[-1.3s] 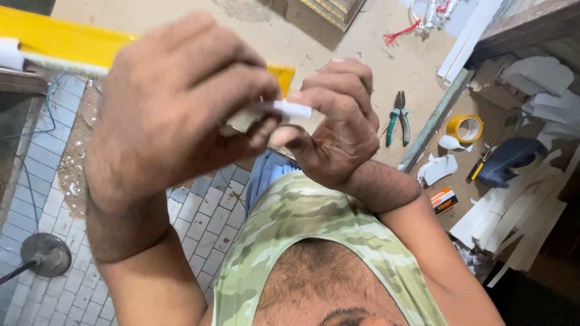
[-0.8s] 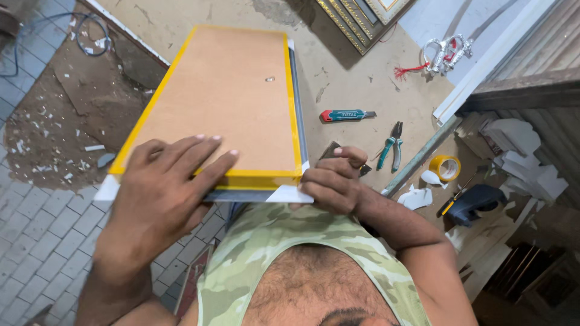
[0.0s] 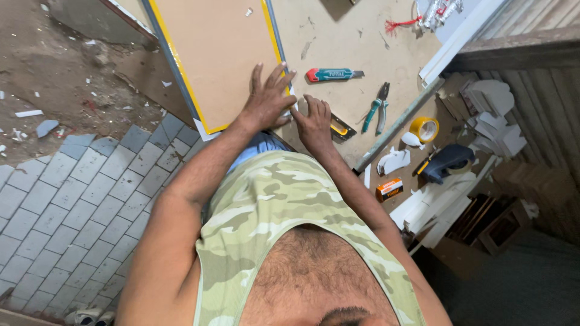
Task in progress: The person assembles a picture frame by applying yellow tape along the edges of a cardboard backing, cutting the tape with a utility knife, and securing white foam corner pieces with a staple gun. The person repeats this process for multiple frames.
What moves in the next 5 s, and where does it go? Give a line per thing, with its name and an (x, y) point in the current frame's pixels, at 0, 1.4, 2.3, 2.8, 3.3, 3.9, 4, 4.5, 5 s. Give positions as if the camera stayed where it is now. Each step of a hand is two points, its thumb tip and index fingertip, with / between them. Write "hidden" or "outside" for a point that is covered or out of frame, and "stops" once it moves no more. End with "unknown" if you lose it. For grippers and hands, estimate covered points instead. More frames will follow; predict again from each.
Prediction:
picture frame with yellow-taped backing and white corners: (222, 59) (234, 63) (257, 144) (210, 216) (196, 238) (174, 251) (173, 246) (208, 257) hidden
black and yellow staple gun: (339, 129) (308, 116) hidden hidden hidden hidden hidden (363, 160) (363, 160)
white corner piece: (293, 98) (289, 103) (332, 236) (257, 253) (221, 253) (201, 265) (200, 260) hidden hidden
left hand: (285, 120)/(290, 104) (266, 94)/(254, 59) (217, 205)/(220, 181) (218, 254)/(208, 247) (200, 242)/(190, 246) (173, 253)/(168, 266) (175, 253)/(170, 268) (178, 242)/(172, 255) (153, 134)/(135, 125)
right hand: (299, 121)/(294, 107) (298, 122)/(317, 124) (321, 166)/(311, 157) (239, 218)/(237, 215) (286, 217)/(285, 208) (332, 206)/(337, 198) (328, 197)/(333, 188) (305, 151)/(306, 141) (299, 128)/(301, 120)

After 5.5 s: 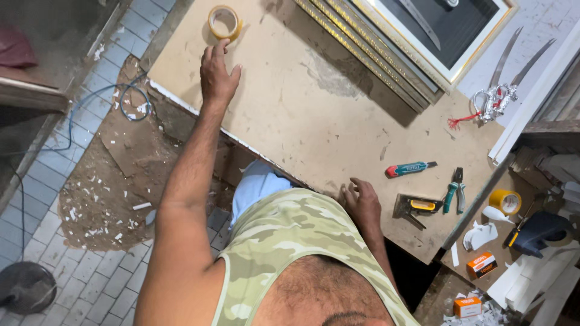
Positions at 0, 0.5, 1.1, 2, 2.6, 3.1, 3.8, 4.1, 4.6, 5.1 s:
picture frame with sword on black background: (440, 27) (440, 27) (440, 27) (440, 27) (387, 3) (327, 66) (271, 120) (281, 124) (273, 112) (286, 138)
yellow tape roll: (224, 23) (224, 34) (300, 123) (196, 160) (195, 179) (194, 193) (179, 214) (171, 205) (266, 199) (314, 195)
left hand: (240, 67)/(226, 40) (238, 48)/(238, 31) (299, 136)/(306, 120) (199, 150)/(200, 157) (196, 225)/(197, 235) (197, 185)/(196, 190) (185, 204)/(184, 208) (176, 195)/(177, 197) (269, 191)/(271, 190) (318, 186)/(319, 184)
right hand: (344, 187)/(352, 175) (363, 178)/(357, 143) (307, 129)/(317, 123) (396, 38)/(422, 27) outside (368, 83)/(398, 86) (285, 180)/(288, 176) (333, 165)/(350, 162) (326, 166)/(335, 158) (319, 182)/(319, 179)

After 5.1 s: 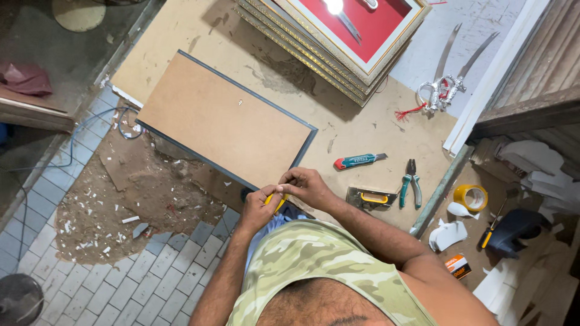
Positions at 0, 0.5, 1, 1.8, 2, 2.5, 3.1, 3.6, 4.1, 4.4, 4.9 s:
yellow tape roll: (275, 200) (275, 199) (279, 204) (263, 221) (263, 217) (262, 215) (266, 225) (268, 228) (270, 217) (269, 210) (268, 207)
teal and red utility knife: (359, 160) (359, 160) (359, 160) (359, 160) (359, 160) (359, 160) (359, 160) (359, 160) (340, 167) (273, 174) (254, 201)
left hand: (280, 192)/(283, 190) (281, 190)/(283, 188) (285, 195)/(287, 192) (269, 207)/(267, 208) (269, 204)/(268, 205) (267, 201)/(266, 204) (270, 207)/(268, 209) (269, 208)/(268, 210) (273, 202)/(271, 203) stops
right hand: (280, 188)/(281, 185) (283, 186)/(284, 184) (283, 192)/(287, 188) (316, 145)/(317, 144) (317, 146)/(317, 144) (318, 147)/(318, 144) (281, 229)/(267, 199) (342, 157)/(359, 157) (359, 171)/(375, 161) (312, 176)/(310, 161) (284, 209)/(293, 206)

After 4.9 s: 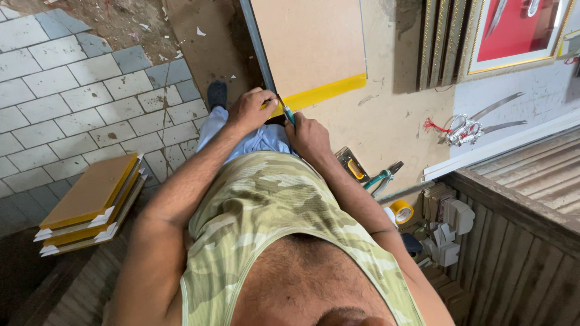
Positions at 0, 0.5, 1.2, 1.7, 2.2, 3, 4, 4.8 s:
yellow tape roll: (269, 107) (271, 108) (282, 66) (279, 70) (271, 75) (276, 67) outside outside
teal and red utility knife: (288, 115) (307, 130) (351, 12) stops
left hand: (276, 102)/(274, 101) (275, 99)/(273, 98) (302, 106)/(298, 80) (289, 108)/(297, 83) (278, 112)/(290, 83) (282, 107)/(299, 71) (266, 20)/(299, 13) outside
right hand: (287, 123)/(295, 124) (308, 136)/(315, 144) (308, 105)/(301, 87) (348, 90)/(343, 74) (285, 114)/(287, 93) (325, 73)/(316, 96) (276, 19)/(290, 14) (293, 121)/(291, 121)

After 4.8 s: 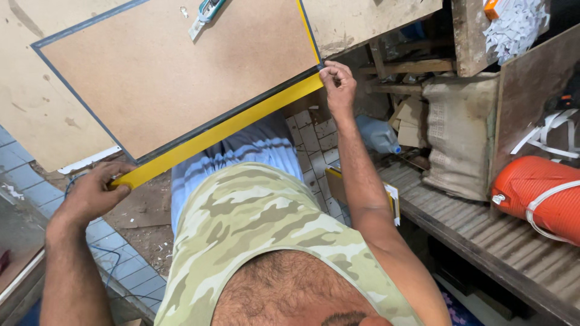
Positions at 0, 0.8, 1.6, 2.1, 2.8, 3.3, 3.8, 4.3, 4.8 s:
yellow tape roll: (113, 183) (116, 177) (128, 172) (128, 171) (129, 162) (131, 160) (144, 163) (152, 162) (158, 159)
teal and red utility knife: (208, 13) (208, 13) (208, 13) (208, 13) (208, 13) (208, 13) (184, 79) (167, 165) (168, 169)
left hand: (129, 188)/(130, 170) (134, 164)/(131, 165) (142, 160)/(140, 160) (143, 158)/(141, 159) (142, 148)/(139, 151) (141, 146)/(139, 147) (155, 149)/(151, 146) (154, 149)/(154, 145) (156, 149)/(156, 144)
right hand: (323, 71)/(323, 73) (324, 64)/(326, 67) (327, 60)/(329, 62) (327, 57)/(332, 55) (193, 160)/(167, 131) (303, 31)/outside (193, 87)/(195, 68) (180, 175)/(155, 143) (176, 181)/(155, 152)

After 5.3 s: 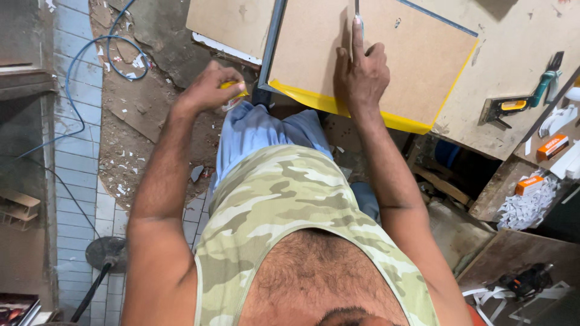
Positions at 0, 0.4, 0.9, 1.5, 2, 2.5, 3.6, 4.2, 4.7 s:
yellow tape roll: (232, 91) (221, 58) (265, 31) (262, 30) (269, 28) (257, 36) (295, 87) (326, 121) (331, 123)
left hand: (242, 89)/(239, 82) (244, 74)/(224, 49) (287, 83)/(282, 49) (272, 69)/(277, 47) (285, 76)/(284, 44) (272, 72)/(273, 48) (299, 108)/(310, 91) (333, 123)/(324, 112) (343, 124)/(329, 110)
right hand: (342, 55)/(356, 27) (293, 90)/(288, 70) (312, 84)/(301, 68) (424, 110)/(422, 98) (314, 69)/(312, 51) (409, 103)/(407, 91) (347, 122)/(337, 108) (335, 100)/(337, 98) (341, 115)/(345, 111)

